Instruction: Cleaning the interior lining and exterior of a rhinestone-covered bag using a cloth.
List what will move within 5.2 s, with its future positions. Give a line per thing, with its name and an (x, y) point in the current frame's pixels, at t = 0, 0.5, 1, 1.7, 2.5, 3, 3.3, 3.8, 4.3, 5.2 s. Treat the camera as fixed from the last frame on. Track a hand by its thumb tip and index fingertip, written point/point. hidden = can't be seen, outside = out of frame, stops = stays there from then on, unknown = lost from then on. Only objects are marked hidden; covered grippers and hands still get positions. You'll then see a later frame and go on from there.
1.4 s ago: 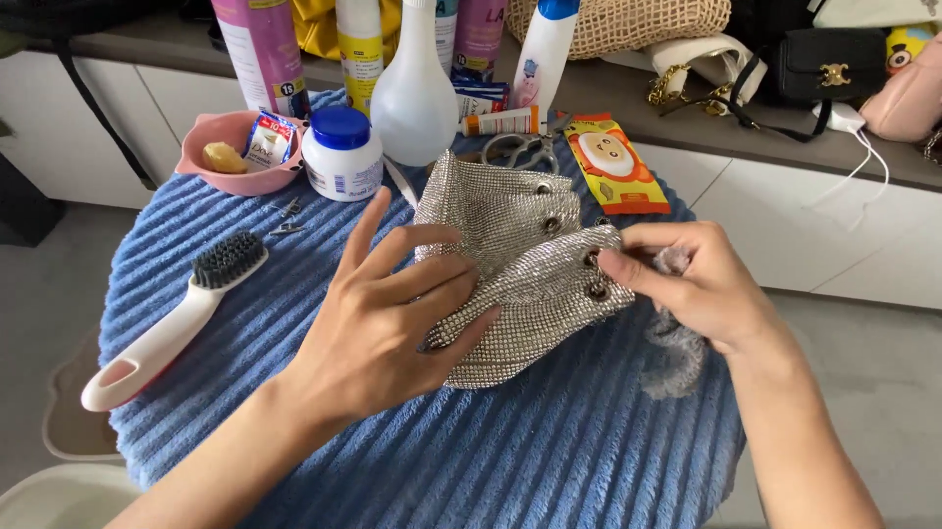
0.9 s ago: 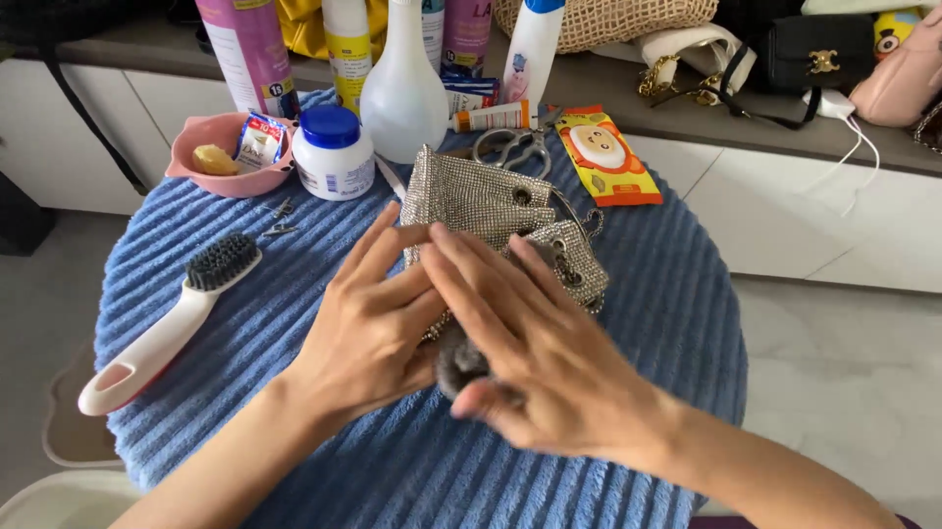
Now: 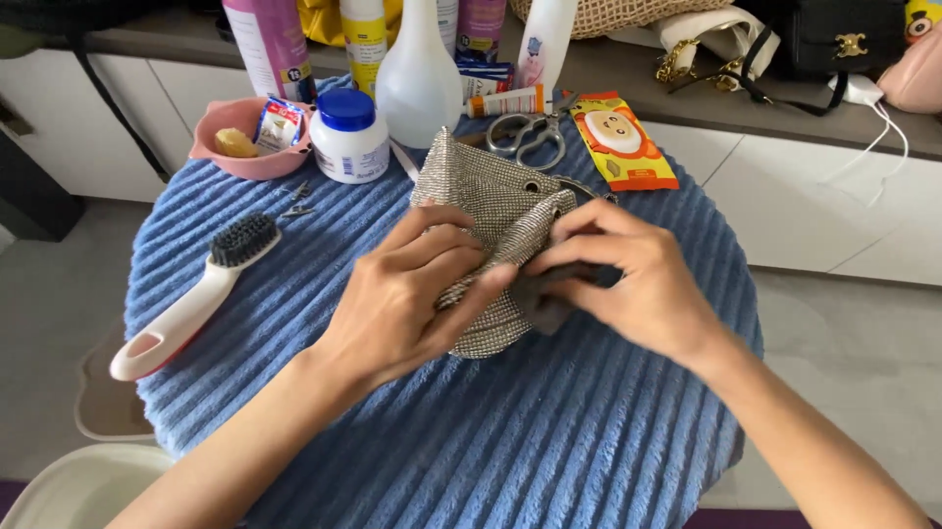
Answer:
silver rhinestone bag: (493, 242) (509, 256) (505, 259) (507, 243) (501, 239) (503, 227) (509, 252) (500, 244) (513, 241) (507, 239)
grey and pink cleaning cloth: (548, 297) (491, 359) (458, 370) (464, 316) (460, 322) (515, 286) (494, 198) (509, 218) (512, 143) (610, 226)
left hand: (508, 280)/(487, 267) (492, 286)/(520, 250) (479, 275)/(515, 260) (482, 258)/(514, 255) (457, 247)/(521, 227) (503, 304)/(469, 154) (511, 317)/(452, 166) (511, 309)/(448, 143) (461, 324)/(466, 205) (498, 327)/(466, 183)
right hand: (545, 287)/(532, 262) (518, 356)/(487, 344) (465, 368)/(454, 365) (518, 360)/(536, 366) (495, 330)/(493, 350) (524, 273)/(508, 246) (481, 193)/(469, 173) (506, 230)/(525, 246) (529, 127)/(513, 109) (680, 202)/(644, 188)

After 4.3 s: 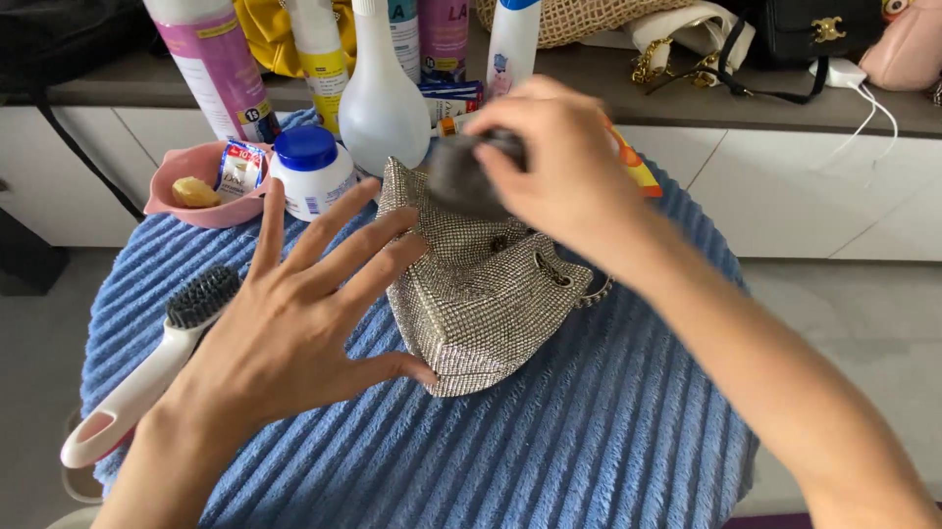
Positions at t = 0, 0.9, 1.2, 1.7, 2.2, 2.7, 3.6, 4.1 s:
silver rhinestone bag: (478, 279) (465, 284) (470, 285) (467, 271) (457, 262) (445, 279) (432, 322) (432, 322)
grey and pink cleaning cloth: (471, 173) (580, 255) (510, 267) (505, 302) (468, 310) (484, 324) (518, 267) (404, 195)
left hand: (430, 374)/(422, 247) (465, 379)/(417, 228) (490, 369)/(421, 230) (471, 355)/(437, 267) (480, 364)/(439, 254) (478, 364)/(441, 257) (470, 337)/(428, 238) (339, 208)/(332, 202)
right hand: (487, 155)/(468, 138) (652, 225)/(610, 215) (549, 249)/(520, 248) (527, 327)/(524, 322) (484, 361)/(455, 287) (508, 329)/(541, 333) (546, 246)/(548, 228) (423, 176)/(424, 148)

